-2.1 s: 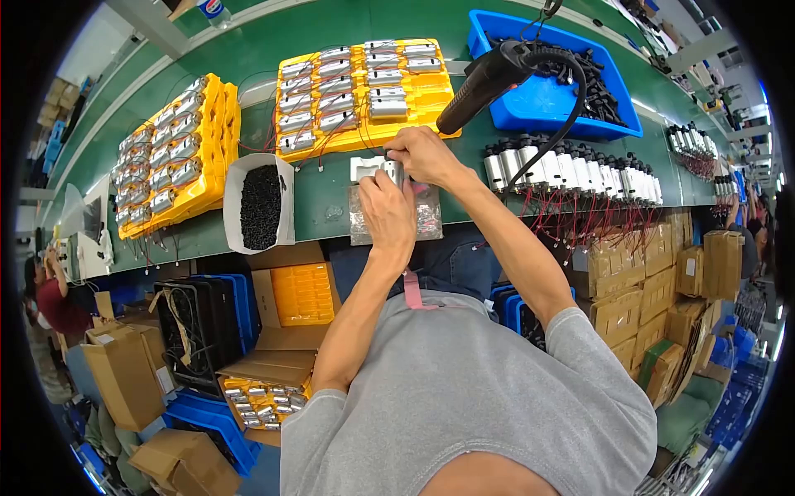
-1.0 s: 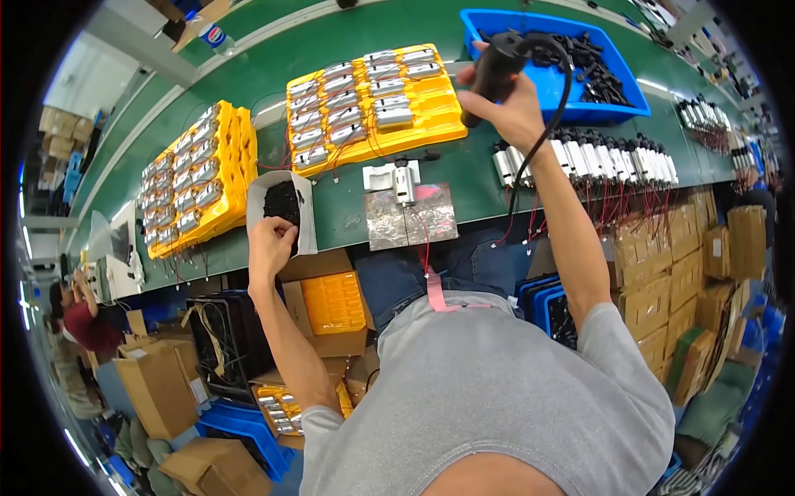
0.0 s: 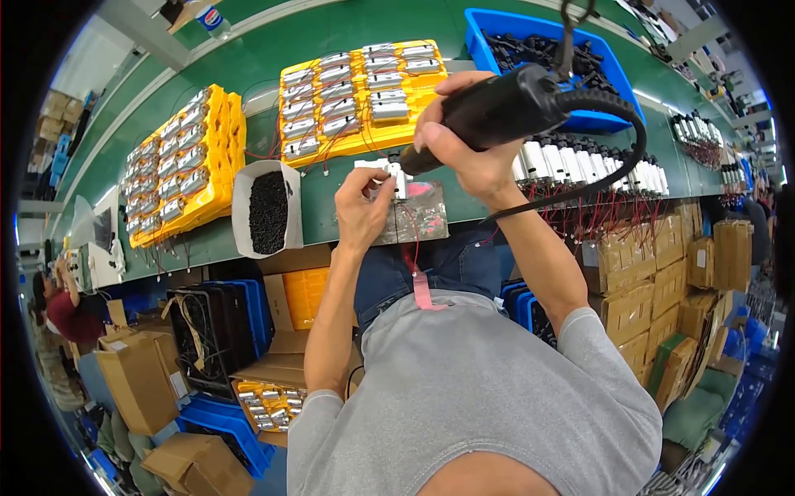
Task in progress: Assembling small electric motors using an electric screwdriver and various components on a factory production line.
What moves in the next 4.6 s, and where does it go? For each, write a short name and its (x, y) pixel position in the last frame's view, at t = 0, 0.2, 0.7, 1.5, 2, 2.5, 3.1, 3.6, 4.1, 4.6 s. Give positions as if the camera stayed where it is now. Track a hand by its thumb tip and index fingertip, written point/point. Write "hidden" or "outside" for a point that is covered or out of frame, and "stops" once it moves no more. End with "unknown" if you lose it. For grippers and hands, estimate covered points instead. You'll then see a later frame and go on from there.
black electric screwdriver: (487, 117) (474, 116) (473, 116) (433, 96) (411, 86) (410, 86) (372, 91) (440, 83) (502, 81) (502, 81)
silver motor with wires: (399, 182) (399, 182) (399, 182) (399, 182) (404, 180) (403, 179) (390, 174) (402, 172) (397, 172) (601, 180)
left hand: (391, 182)/(385, 179) (397, 181)/(391, 178) (399, 181)/(394, 179) (396, 172)/(390, 167) (397, 167)/(389, 161) (402, 169)/(390, 161) (405, 171)/(382, 149) (413, 180)/(388, 148) (404, 185)/(386, 153) (602, 176)/(579, 132)
right hand: (421, 127)/(439, 84) (418, 127)/(434, 88) (418, 126)/(434, 89) (391, 112)/(397, 85) (377, 104)/(382, 82) (377, 104)/(383, 81) (354, 122)/(363, 107) (391, 104)/(399, 71) (568, 157)/(589, 141) (584, 205)/(598, 187)

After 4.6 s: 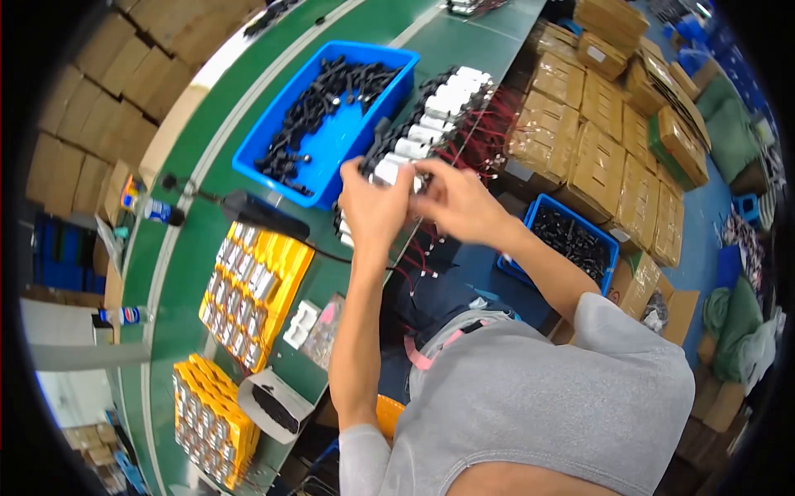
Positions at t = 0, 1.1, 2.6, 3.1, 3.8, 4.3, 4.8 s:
silver motor with wires: (237, 258) (237, 258) (237, 258) (236, 297) (242, 369) (324, 378) (318, 383)
black plastic connecting rod: hidden hidden (370, 350) (374, 332) (335, 327) (327, 340) (325, 337)
left hand: (403, 166)/(357, 160) (443, 314)/(437, 285) (285, 299)/(284, 305) (255, 235)/(241, 237) (260, 357)/(267, 353) (358, 359)/(326, 349) (347, 364)/(326, 353)
right hand: (412, 208)/(414, 174) (339, 105)/(333, 90) (377, 340)/(353, 334) (369, 323)/(357, 317) (332, 334)/(322, 332) (324, 342)/(312, 334) (323, 340)/(312, 331)

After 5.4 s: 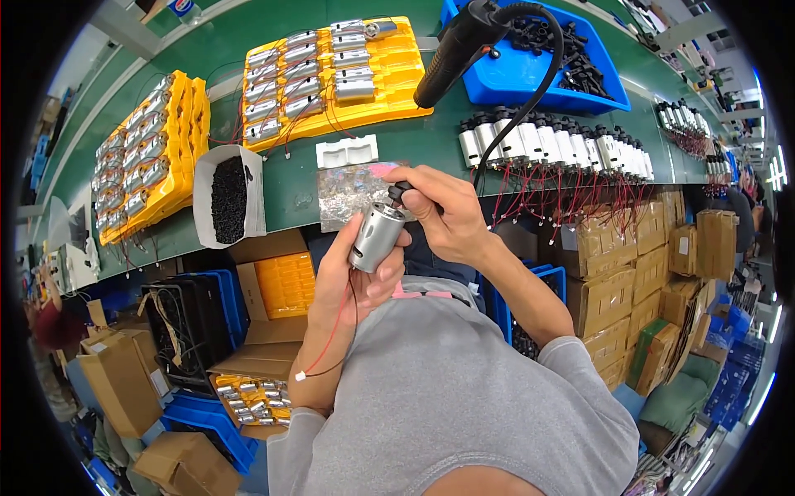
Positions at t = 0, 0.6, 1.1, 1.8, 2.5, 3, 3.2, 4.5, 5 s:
black electric screwdriver: (458, 52) (458, 52) (458, 52) (458, 52) (458, 52) (458, 52) (458, 52) (457, 105) (466, 113)
silver motor with wires: (375, 238) (374, 237) (371, 234) (356, 165) (366, 154) (357, 159) stops
black plastic connecting rod: (402, 193) (400, 191) (385, 196) (360, 137) (364, 135) stops
left hand: (350, 212)/(403, 234) (348, 212)/(402, 238) (346, 210)/(396, 239) (368, 167)/(343, 164) (374, 160)/(356, 164) (230, 201)/(222, 189) (242, 203)/(239, 197) (373, 170)/(372, 160) (375, 173)/(369, 165)
right hand: (398, 198)/(389, 176) (398, 190)/(385, 172) (391, 203)/(379, 180) (360, 139)/(362, 137) (356, 136)/(358, 132) (557, 169)/(584, 150) (514, 75)/(536, 34) (403, 117)/(424, 65) (404, 131)/(419, 83)

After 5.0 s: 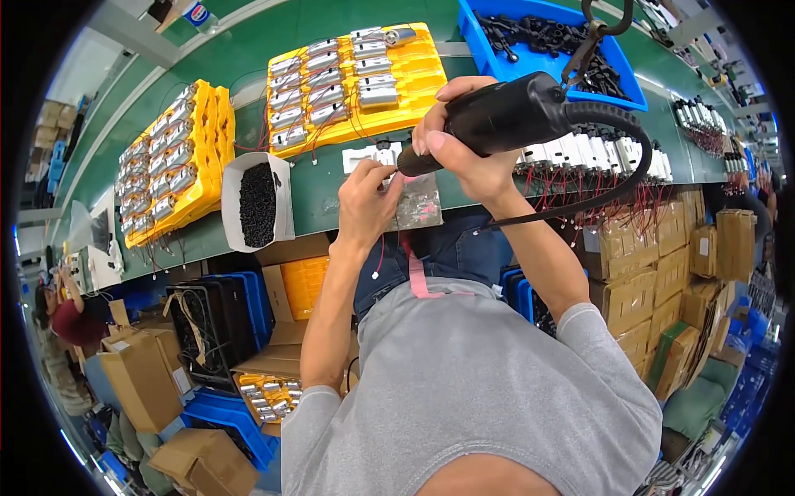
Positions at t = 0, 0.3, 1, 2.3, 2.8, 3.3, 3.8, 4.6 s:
black electric screwdriver: (487, 123) (473, 119) (390, 70) (378, 73) (355, 79) (346, 81) (459, 68) (511, 54)
silver motor with wires: (386, 159) (386, 159) (391, 165) (384, 168) (382, 167) (384, 167) (389, 161) (396, 178)
black plastic connecting rod: (389, 144) (389, 144) (389, 144) (389, 144) (389, 144) (389, 144) (389, 144) (396, 124)
left hand: (401, 178)/(394, 171) (401, 179)/(396, 172) (394, 153)/(383, 146) (393, 190)/(383, 151) (392, 190)/(380, 144) (393, 190)/(380, 144) (401, 173)/(369, 120) (403, 194)/(354, 145)
right hand: (428, 139)/(442, 93) (418, 137)/(429, 93) (355, 89)/(364, 74) (346, 100)/(351, 77) (336, 111)/(337, 91) (333, 116)/(337, 97) (413, 87)/(418, 34) (414, 237)/(414, 180)

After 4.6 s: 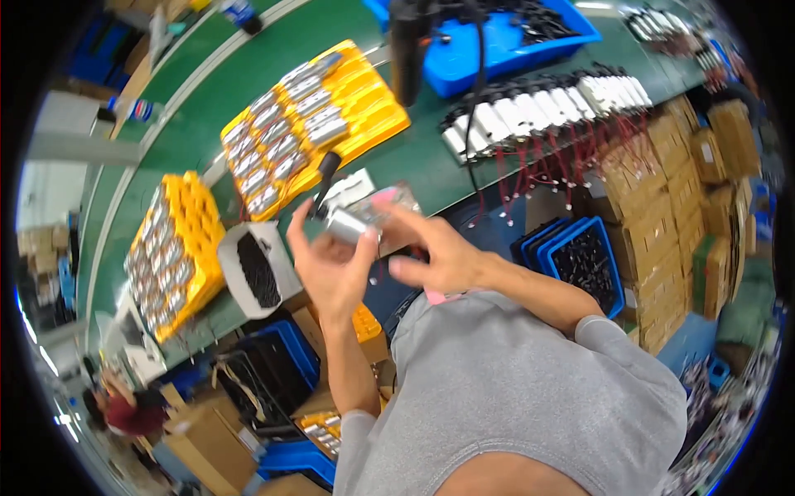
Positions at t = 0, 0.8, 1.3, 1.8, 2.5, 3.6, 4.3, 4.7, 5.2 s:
silver motor with wires: (350, 227) (552, 96) hidden hidden hidden hidden hidden hidden hidden
silver motor with wires: (327, 62) (327, 62) (327, 62) (327, 62) (327, 62) (253, 103) (346, 312) (362, 308) (364, 290)
black plastic connecting rod: hidden hidden hidden hidden hidden (551, 213) (348, 260) (368, 261) (375, 248)
left hand: (369, 232)/(308, 203) (574, 95)/(541, 87) (556, 238)/(550, 205) (305, 80)/(289, 70) (348, 100)/(337, 117) (254, 97)/(252, 87) (381, 296)/(343, 264) (397, 291)/(357, 260) (378, 281)/(354, 262)
right hand: (394, 267)/(374, 214) (558, 114)/(566, 105) (613, 96)/(623, 82) (460, 23)/(461, 9) (435, 25)/(439, 21) (561, 216)/(554, 192) (349, 258)/(336, 250) (373, 261)/(355, 251) (376, 256)/(363, 238)

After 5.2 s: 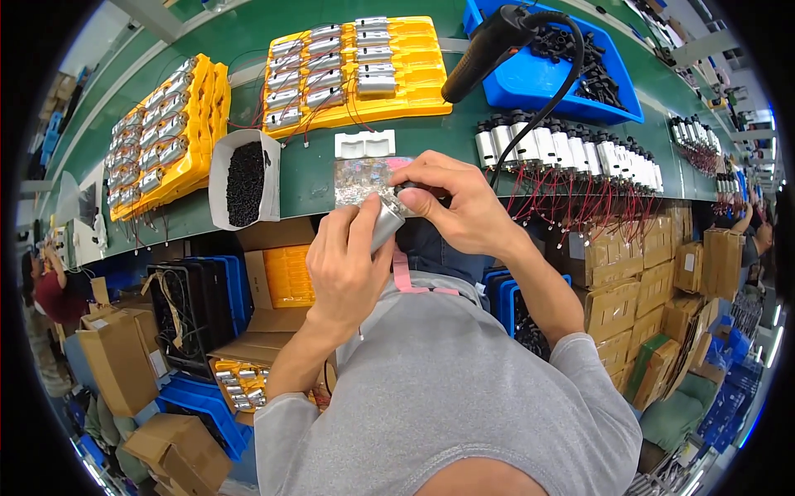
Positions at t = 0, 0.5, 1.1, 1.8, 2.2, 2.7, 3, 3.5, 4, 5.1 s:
black electric screwdriver: (486, 55) (486, 55) (486, 55) (486, 55) (486, 55) (486, 55) (486, 55) (470, 51) (452, 51) (422, 52)
silver motor with wires: (384, 221) (387, 213) (380, 211) (379, 161) (377, 147) (377, 155) stops
black plastic connecting rod: (407, 190) hidden hidden (388, 138) (390, 135) (392, 130) (394, 126) (394, 126) (394, 126) hidden
left hand: (381, 229)/(375, 195) (374, 217)/(388, 191) (383, 212)/(368, 185) (393, 160)/(368, 166) (393, 152)/(370, 159) (382, 161)/(358, 146) (234, 183)/(223, 176) (247, 184)/(244, 184) (366, 140)/(364, 134) (373, 137)/(368, 131)
right hand: (401, 199)/(394, 179) (390, 178)/(397, 181) (392, 193)/(385, 178) (385, 142)/(382, 135) (380, 134)/(379, 128) (384, 134)/(380, 124) (535, 156)/(549, 133) (430, 74)/(442, 42) (389, 72)/(409, 35) (364, 72)/(382, 42)

